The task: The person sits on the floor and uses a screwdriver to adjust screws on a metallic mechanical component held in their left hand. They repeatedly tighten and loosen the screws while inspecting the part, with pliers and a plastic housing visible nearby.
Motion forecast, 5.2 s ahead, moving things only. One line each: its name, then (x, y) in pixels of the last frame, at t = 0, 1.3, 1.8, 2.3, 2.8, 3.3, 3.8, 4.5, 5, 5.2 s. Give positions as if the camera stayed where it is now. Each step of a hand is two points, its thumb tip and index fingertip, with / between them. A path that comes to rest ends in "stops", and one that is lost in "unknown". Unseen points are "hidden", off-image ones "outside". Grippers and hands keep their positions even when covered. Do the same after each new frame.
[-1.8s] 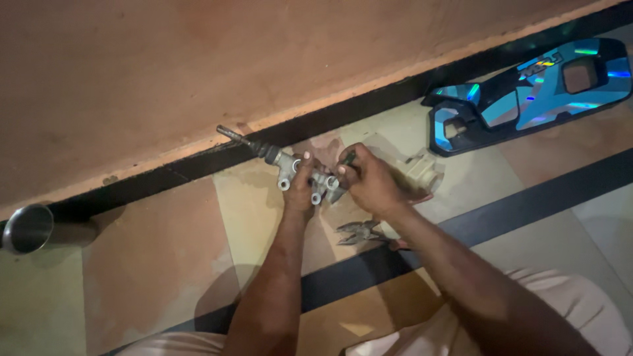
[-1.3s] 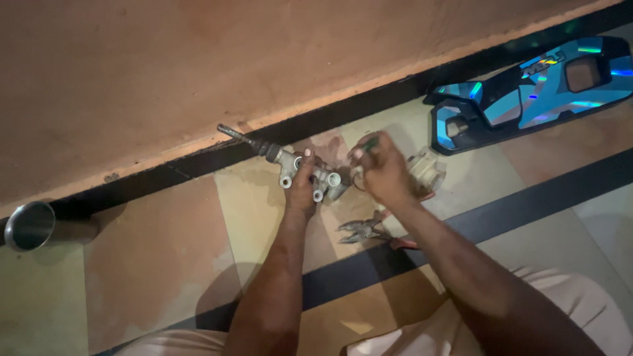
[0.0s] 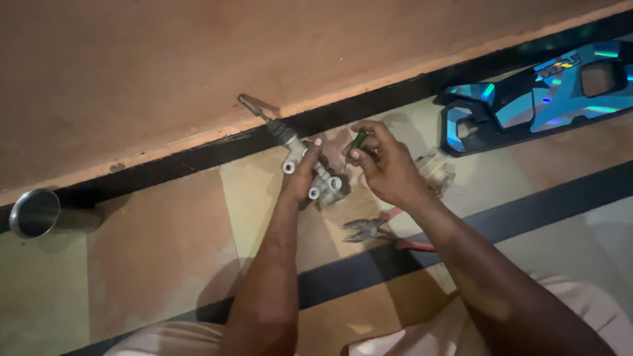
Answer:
silver metal master cylinder with rubber boot and push rod: (299, 151) (301, 151) (301, 150) (305, 147) (299, 155) (280, 168) (276, 166) stops
small green-handled screwdriver: (356, 143) (341, 168) (349, 155) (359, 142) (343, 170) (348, 178) (345, 175) (337, 177) (336, 178) (337, 185)
left hand: (317, 143)/(321, 155) (323, 140)/(323, 152) (321, 140)/(322, 150) (325, 138)/(327, 158) (315, 143)/(319, 157) (282, 149)/(297, 160) (280, 148)/(297, 161) (272, 152)/(291, 161) (277, 154)/(295, 164) (281, 153)/(299, 165)
right hand: (355, 151)/(356, 128) (343, 174)/(332, 156) (355, 165)/(346, 144) (362, 143)/(361, 128) (346, 182)/(341, 163) (341, 181)/(343, 174) (338, 173)/(341, 173) (334, 176)/(335, 177) (338, 173)/(335, 170) (335, 179)/(333, 179)

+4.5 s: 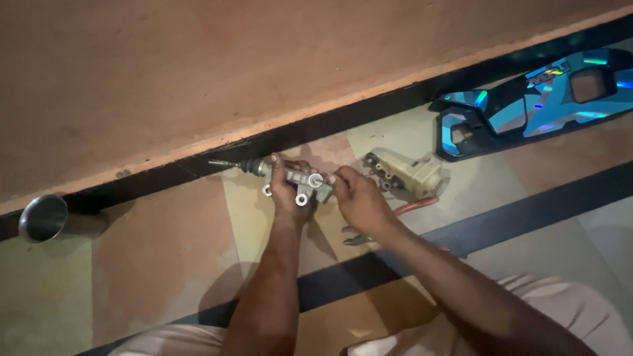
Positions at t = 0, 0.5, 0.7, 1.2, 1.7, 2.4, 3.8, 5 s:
silver metal master cylinder with rubber boot and push rod: (271, 172) (275, 170) (275, 171) (296, 166) stops
small green-handled screwdriver: (336, 182) (335, 183) (336, 190) (346, 186) (346, 184) (343, 186) (347, 199) (339, 181)
left hand: (272, 157)/(291, 166) (277, 159)/(295, 169) (281, 158)/(299, 169) (313, 163)/(321, 175) (308, 160)/(316, 172) (311, 159)/(320, 171) (310, 149)/(318, 162) (311, 154)/(319, 167)
right hand: (334, 180)/(335, 182) (336, 178)/(334, 175) (334, 184)/(332, 184) (341, 183)/(338, 183) (346, 184)/(340, 183) (344, 187)/(343, 185) (340, 202)/(354, 208) (348, 196)/(341, 191)

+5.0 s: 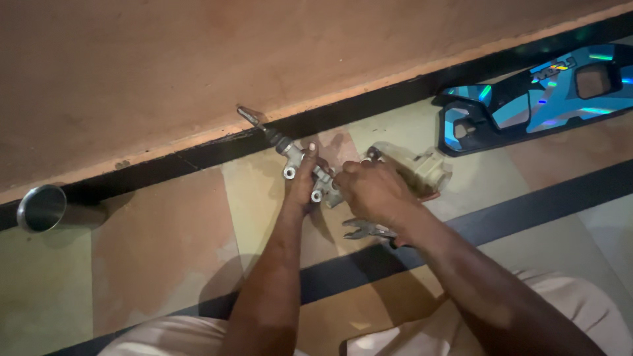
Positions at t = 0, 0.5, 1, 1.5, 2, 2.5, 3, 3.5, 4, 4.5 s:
small green-handled screwdriver: (339, 175) (353, 176) (356, 162) (355, 173) (347, 165) (350, 163) (337, 173) (357, 170) (364, 188) (324, 206)
right hand: (348, 191)/(341, 185) (343, 177)/(341, 183) (344, 166)/(346, 178) (345, 178)/(352, 172) (340, 176)/(347, 156) (343, 173)/(350, 156) (342, 176)/(343, 168) (349, 183)/(354, 171) (359, 190)/(365, 204) (325, 190)/(316, 215)

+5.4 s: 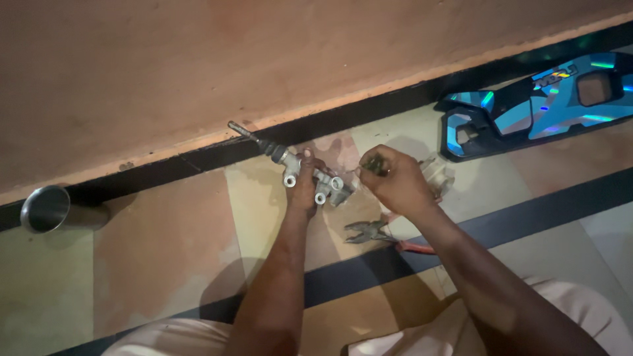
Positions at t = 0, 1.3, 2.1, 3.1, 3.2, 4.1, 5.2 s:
silver metal master cylinder with rubber boot and push rod: (293, 163) (304, 157) stops
small green-handled screwdriver: (372, 166) (360, 158) (358, 158) (350, 167) (351, 164) (363, 152) (366, 161)
left hand: (308, 152)/(316, 161) (325, 152)/(326, 163) (326, 153)/(325, 161) (327, 153)/(327, 160) (327, 152)/(326, 160) (323, 159)/(326, 165) (320, 158)/(326, 165)
right hand: (358, 172)/(363, 166) (350, 165)/(358, 156) (346, 170)/(347, 144) (347, 171)/(350, 152) (343, 173)/(346, 156) (353, 160)/(359, 147) (352, 167)/(360, 156)

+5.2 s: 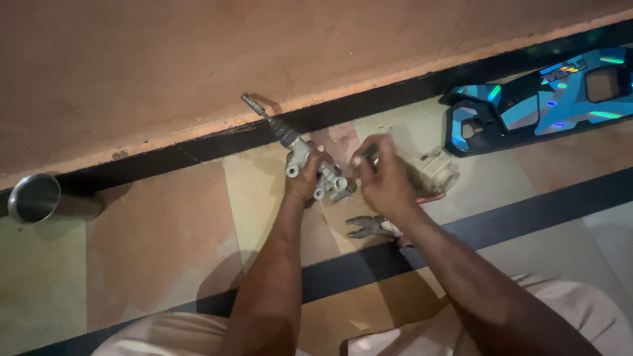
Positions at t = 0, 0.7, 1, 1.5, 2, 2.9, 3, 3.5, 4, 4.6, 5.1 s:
small green-handled screwdriver: (368, 154) (347, 174) (339, 178) (340, 179) (341, 170) (339, 183) (343, 181) (375, 157) (365, 165) (357, 171) (361, 169)
right hand: (354, 160)/(361, 149) (341, 178)/(344, 166) (343, 181)/(340, 173) (344, 183)/(341, 173) (339, 178)/(340, 170) (340, 189)/(340, 180) (340, 190)/(343, 184) (358, 161)/(361, 161) (356, 168)/(362, 165) (349, 173)/(351, 167) (352, 171)/(356, 168)

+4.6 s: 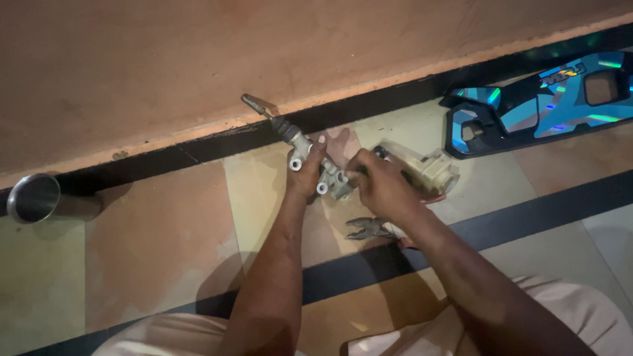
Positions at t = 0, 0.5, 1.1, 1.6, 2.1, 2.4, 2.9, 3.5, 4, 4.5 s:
small green-handled screwdriver: (358, 170) (362, 169) (358, 171) (367, 170) (362, 168) (363, 168) (359, 171) (369, 163) (354, 163) (348, 173)
right hand: (350, 172)/(352, 166) (353, 170)/(357, 167) (353, 175)/(355, 172) (356, 169)/(365, 165) (351, 171)/(360, 165) (352, 169)/(361, 164) (350, 169)/(361, 165) (355, 159)/(356, 161) (350, 165)/(354, 161) (348, 179)/(348, 171)

